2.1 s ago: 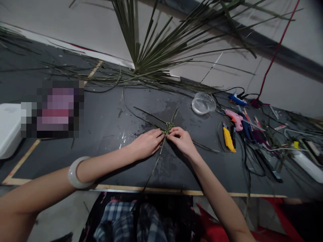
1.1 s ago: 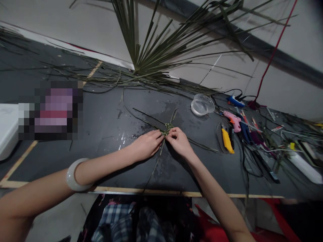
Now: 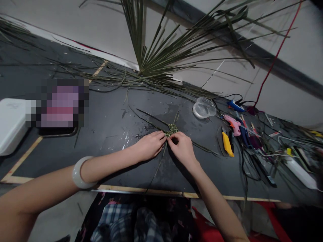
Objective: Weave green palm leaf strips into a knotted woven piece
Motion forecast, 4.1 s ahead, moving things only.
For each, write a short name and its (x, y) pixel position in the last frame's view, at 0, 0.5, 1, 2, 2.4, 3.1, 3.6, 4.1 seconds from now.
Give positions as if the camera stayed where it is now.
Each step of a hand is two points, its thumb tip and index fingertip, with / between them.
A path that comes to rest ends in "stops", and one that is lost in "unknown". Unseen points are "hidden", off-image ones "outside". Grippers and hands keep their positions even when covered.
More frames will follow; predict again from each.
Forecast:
right hand: (169, 138)/(168, 141) (170, 142)/(164, 139) (173, 140)/(170, 142) (171, 139)/(166, 139) (171, 140)/(167, 140) (172, 138)/(167, 138) (170, 137)/(170, 138) (168, 132)/(166, 132)

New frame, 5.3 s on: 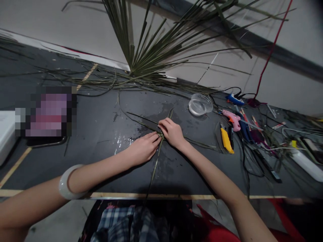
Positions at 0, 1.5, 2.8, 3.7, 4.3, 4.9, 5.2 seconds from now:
woven green palm leaf piece: (162, 132) (167, 128) stops
left hand: (156, 146)/(162, 140) (161, 126)/(162, 122) (158, 130)/(156, 131) (159, 128)/(160, 127) (158, 132)/(153, 128) (158, 95)/(148, 106) (149, 105)/(162, 100)
right hand: (160, 125)/(157, 126) (171, 146)/(161, 137) (167, 142)/(157, 137) (167, 141)/(159, 134) (167, 143)/(159, 138) (179, 135)/(180, 148) (184, 132)/(186, 144)

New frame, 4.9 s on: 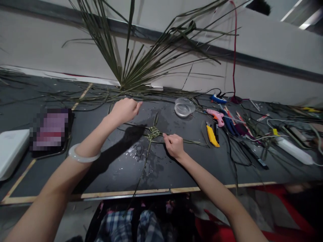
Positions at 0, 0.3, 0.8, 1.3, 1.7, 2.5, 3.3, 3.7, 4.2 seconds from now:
woven green palm leaf piece: (153, 132) (153, 132) (154, 133) (150, 135) (149, 136) (148, 133) (146, 138) stops
yellow utility knife: (212, 136) (212, 136) (211, 136) (213, 128) (186, 136) (164, 137) (155, 127) (152, 127) (150, 127)
left hand: (141, 104)/(136, 114) (136, 113)/(147, 108) (143, 130)/(153, 132) (145, 132)/(150, 134) (141, 135)/(144, 133) (141, 131)/(144, 132) (141, 137)/(145, 136) (141, 136)/(143, 136) (144, 136)/(144, 138)
right hand: (163, 135)/(167, 147) (168, 131)/(172, 143) (215, 134)/(217, 134) (212, 132)/(216, 128) (184, 139)/(182, 133) (167, 139)/(162, 134) (150, 138)/(154, 134) (147, 139)/(151, 133) (146, 139)/(149, 133)

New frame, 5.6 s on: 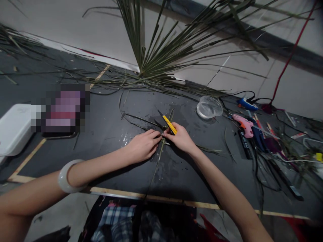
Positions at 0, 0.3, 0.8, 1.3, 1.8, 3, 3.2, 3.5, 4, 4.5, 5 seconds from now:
woven green palm leaf piece: (166, 135) (165, 134) (166, 133) (167, 132) (168, 133) (169, 132) (169, 131) (169, 130) stops
yellow utility knife: (170, 124) (169, 128) (180, 126) (199, 134) (186, 156) (182, 149) (182, 146) (181, 144) (179, 141) (179, 140) (181, 136)
left hand: (157, 145)/(161, 140) (157, 145)/(161, 140) (159, 147)/(157, 146) (161, 139)/(163, 136) (163, 134)/(164, 135) (163, 143)/(160, 143) (164, 144)/(160, 144) (165, 141)/(161, 141) (162, 141)/(159, 143) (165, 142)/(160, 144) (167, 146)/(161, 149)
right hand: (163, 134)/(167, 132) (163, 137)/(166, 134) (170, 132)/(173, 132) (199, 139)/(194, 134) (187, 160)/(183, 152) (183, 153)/(182, 150) (185, 151)/(183, 147) (181, 148)/(182, 142) (178, 145)/(180, 141) (180, 144)/(179, 140) (182, 141)/(182, 139)

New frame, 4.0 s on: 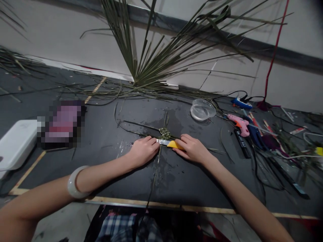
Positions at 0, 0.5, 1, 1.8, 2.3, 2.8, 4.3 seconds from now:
woven green palm leaf piece: (165, 134) (166, 133) (166, 133) (166, 133) (166, 132) (166, 133) (186, 103)
yellow utility knife: (174, 145) (174, 144) (175, 140) (195, 127) (201, 133) stops
left hand: (158, 146)/(155, 148) (160, 147)/(156, 150) (162, 151)/(157, 154) (132, 114)/(139, 103) (151, 143)/(164, 139) (152, 142)/(165, 138) (160, 123)/(162, 109)
right hand: (174, 149)/(176, 145) (176, 148)/(175, 144) (177, 145)/(178, 143) (194, 129)/(198, 130) (174, 146)/(165, 139) (168, 147)/(163, 138) (201, 85)/(201, 92)

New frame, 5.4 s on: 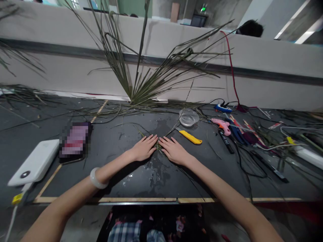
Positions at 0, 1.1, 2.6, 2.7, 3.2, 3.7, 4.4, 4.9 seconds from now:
woven green palm leaf piece: (158, 145) (157, 146) (158, 144) (157, 144) (158, 145) (158, 145) (157, 148) (154, 150)
left hand: (155, 148)/(159, 139) (153, 151)/(158, 142) (152, 144)/(155, 138) (151, 141)/(151, 140) (152, 144)/(156, 141) (154, 150)/(159, 144) (157, 142)/(157, 140) (154, 142)/(154, 140)
right hand: (162, 150)/(157, 143) (163, 148)/(158, 143) (167, 143)/(162, 138) (168, 141)/(165, 141) (166, 144)/(163, 144) (165, 145)/(161, 140) (163, 144)/(163, 144) (160, 143)/(159, 142)

